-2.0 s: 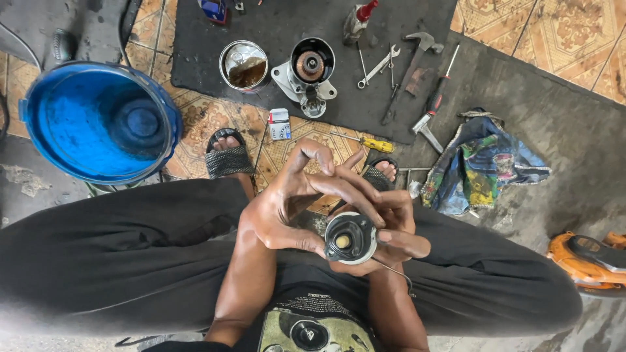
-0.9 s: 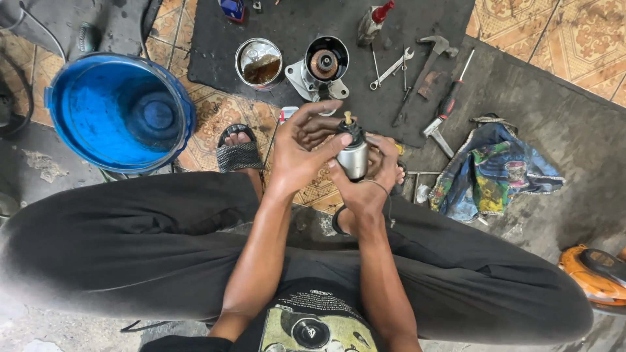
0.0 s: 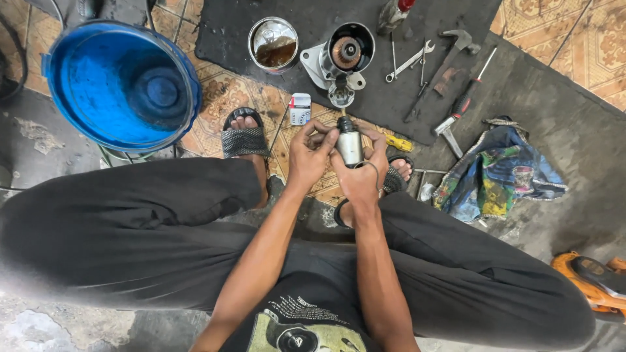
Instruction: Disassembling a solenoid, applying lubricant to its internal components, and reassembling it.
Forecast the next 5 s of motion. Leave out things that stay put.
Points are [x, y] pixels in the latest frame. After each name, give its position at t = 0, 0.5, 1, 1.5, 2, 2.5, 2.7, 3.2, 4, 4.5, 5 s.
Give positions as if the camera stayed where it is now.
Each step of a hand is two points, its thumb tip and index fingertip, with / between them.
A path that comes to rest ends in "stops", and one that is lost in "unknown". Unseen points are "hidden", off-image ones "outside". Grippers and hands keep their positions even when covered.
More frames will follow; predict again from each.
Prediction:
silver cylindrical solenoid with black cap: [348, 144] [346, 123] [337, 104] [329, 94] [330, 99] [340, 104] [337, 101] [341, 99] [343, 97] [342, 98] [346, 103]
left hand: [333, 134]/[330, 135] [326, 125]/[328, 122] [323, 113]/[325, 111] [322, 109]/[327, 107] [321, 104]/[325, 102] [320, 103]/[325, 100] [319, 104]/[322, 101] [319, 105]/[321, 102] stops
right hand: [332, 153]/[359, 134] [334, 131]/[357, 111] [325, 115]/[351, 100] [319, 100]/[344, 113] [320, 105]/[344, 113] [317, 97]/[345, 94] [329, 94]/[346, 104] [323, 105]/[341, 107] [326, 101]/[347, 96] [323, 105]/[344, 97] [331, 109]/[349, 94]

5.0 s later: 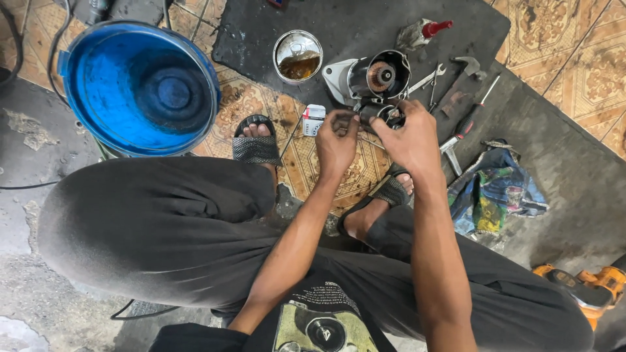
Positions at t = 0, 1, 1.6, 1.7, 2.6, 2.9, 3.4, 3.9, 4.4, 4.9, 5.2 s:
small metal solenoid plunger: hidden [364, 121] [364, 121] [364, 121] [361, 109] [362, 106] [365, 106] [363, 109] stops
left hand: [354, 117]/[353, 113] [356, 123]/[352, 112] [351, 120]/[354, 108] [354, 124]/[358, 107] [347, 115]/[345, 109] [351, 111]/[348, 107] [353, 114]/[351, 107] [354, 117]/[352, 111] [351, 114]/[347, 109] [351, 115]/[347, 107] [351, 114]/[344, 103]
right hand: [376, 121]/[390, 108] [401, 128]/[400, 123] [375, 122]/[399, 123] [377, 122]/[408, 123] [357, 120]/[364, 98] [354, 108]/[361, 98] [363, 107]/[368, 99] [362, 112]/[368, 103] [373, 112]/[374, 106] stops

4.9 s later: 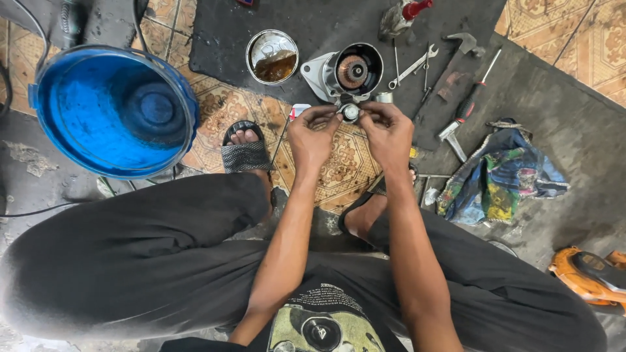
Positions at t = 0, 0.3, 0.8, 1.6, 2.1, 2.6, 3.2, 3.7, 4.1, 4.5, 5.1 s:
small metal solenoid plunger: [350, 111] [350, 111] [350, 111] [350, 111] [345, 116] [345, 119] [346, 125] [345, 124] [342, 120] [343, 106] [347, 111]
left hand: [340, 119]/[334, 111] [339, 117]/[331, 107] [339, 117]/[328, 104] [344, 128]/[339, 115] [333, 120]/[325, 114] [335, 117]/[326, 111] [336, 120]/[327, 115] [339, 115]/[326, 108] [331, 116]/[321, 108] [333, 114]/[321, 104] [344, 124]/[328, 107]
right hand: [363, 116]/[363, 108] [363, 113]/[365, 105] [362, 114]/[366, 106] [384, 116]/[388, 107] [355, 117]/[359, 113] [355, 113]/[358, 109] [352, 118]/[358, 110] [347, 117]/[361, 108] [347, 111]/[356, 102] [352, 108]/[355, 96] [349, 123]/[359, 100]

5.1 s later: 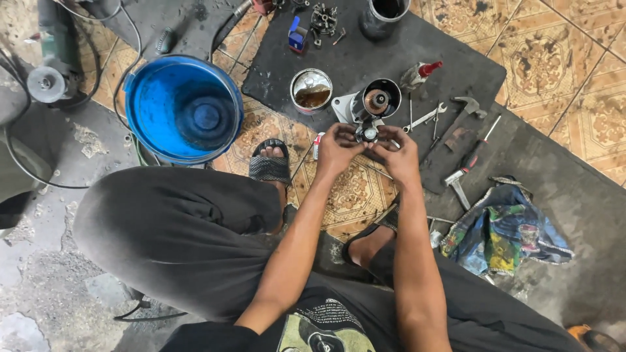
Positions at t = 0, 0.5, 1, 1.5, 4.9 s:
left hand: [366, 146]/[354, 131] [362, 145]/[353, 132] [355, 139]/[350, 132] [352, 135]/[347, 132] [310, 99]/[336, 101]
right hand: [370, 144]/[381, 128] [371, 143]/[379, 129] [374, 138]/[378, 129] [374, 135]/[377, 128] [514, 38]/[540, 26]

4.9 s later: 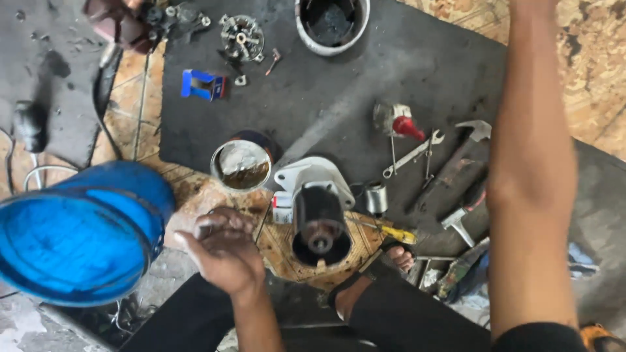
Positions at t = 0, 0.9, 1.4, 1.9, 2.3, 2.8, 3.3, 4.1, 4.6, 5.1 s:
silver cylindrical solenoid with black cap: [376, 198] [336, 225] [280, 288] [288, 252] [282, 275] [286, 264] [285, 251] [262, 326] outside outside
thin ring-shaped gasket: [357, 191] [357, 191] [357, 191] [357, 191] [357, 191] [357, 191] [357, 191] [331, 167] [329, 165] [345, 169]
left hand: [174, 238]/[217, 228] [241, 269]/[260, 277] [266, 240]/[297, 226] [276, 205]/[298, 209] [274, 219]/[299, 224] [277, 212]/[300, 215] [276, 202]/[296, 205] [271, 243]/[289, 254] outside outside
right hand: outside [334, 196]/[356, 177] [294, 248]/[307, 217] [315, 211]/[318, 190] [293, 210]/[306, 189] [282, 222]/[295, 198] [301, 208]/[310, 190] [331, 173]/[341, 155] [330, 171]/[339, 153] [336, 176]/[346, 164]

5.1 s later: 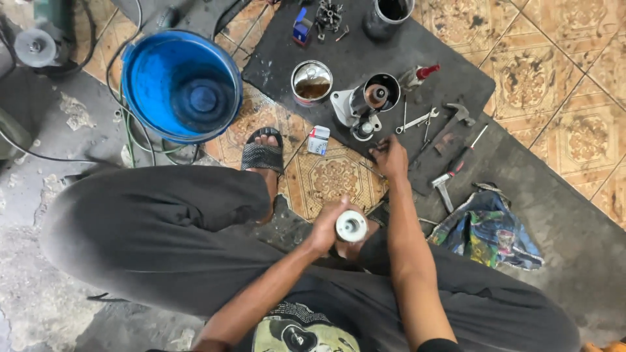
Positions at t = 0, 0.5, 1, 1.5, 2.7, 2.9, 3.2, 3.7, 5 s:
silver cylindrical solenoid with black cap: [351, 227] [367, 227] [345, 196] [350, 197] [355, 198] [354, 200] [355, 199] [344, 187] [356, 205]
thin ring-shaped gasket: [381, 145] [442, 153] [385, 177] [393, 186] [374, 187] [372, 188] [372, 187] [355, 173] [368, 191]
left hand: [347, 199]/[365, 226] [363, 203]/[372, 212] [351, 174]/[357, 178] [343, 172]/[360, 181] [352, 187]/[375, 192] [350, 188]/[374, 193] [348, 189]/[373, 194] [334, 161]/[353, 176] [346, 184]/[371, 192]
right hand: [371, 153]/[381, 146] [445, 162]/[455, 156] [396, 185]/[404, 182] [380, 197]/[379, 195] [382, 200]/[382, 203] [377, 204]/[379, 207] [369, 207]/[377, 202] [344, 210]/[369, 178] [343, 226]/[379, 200]

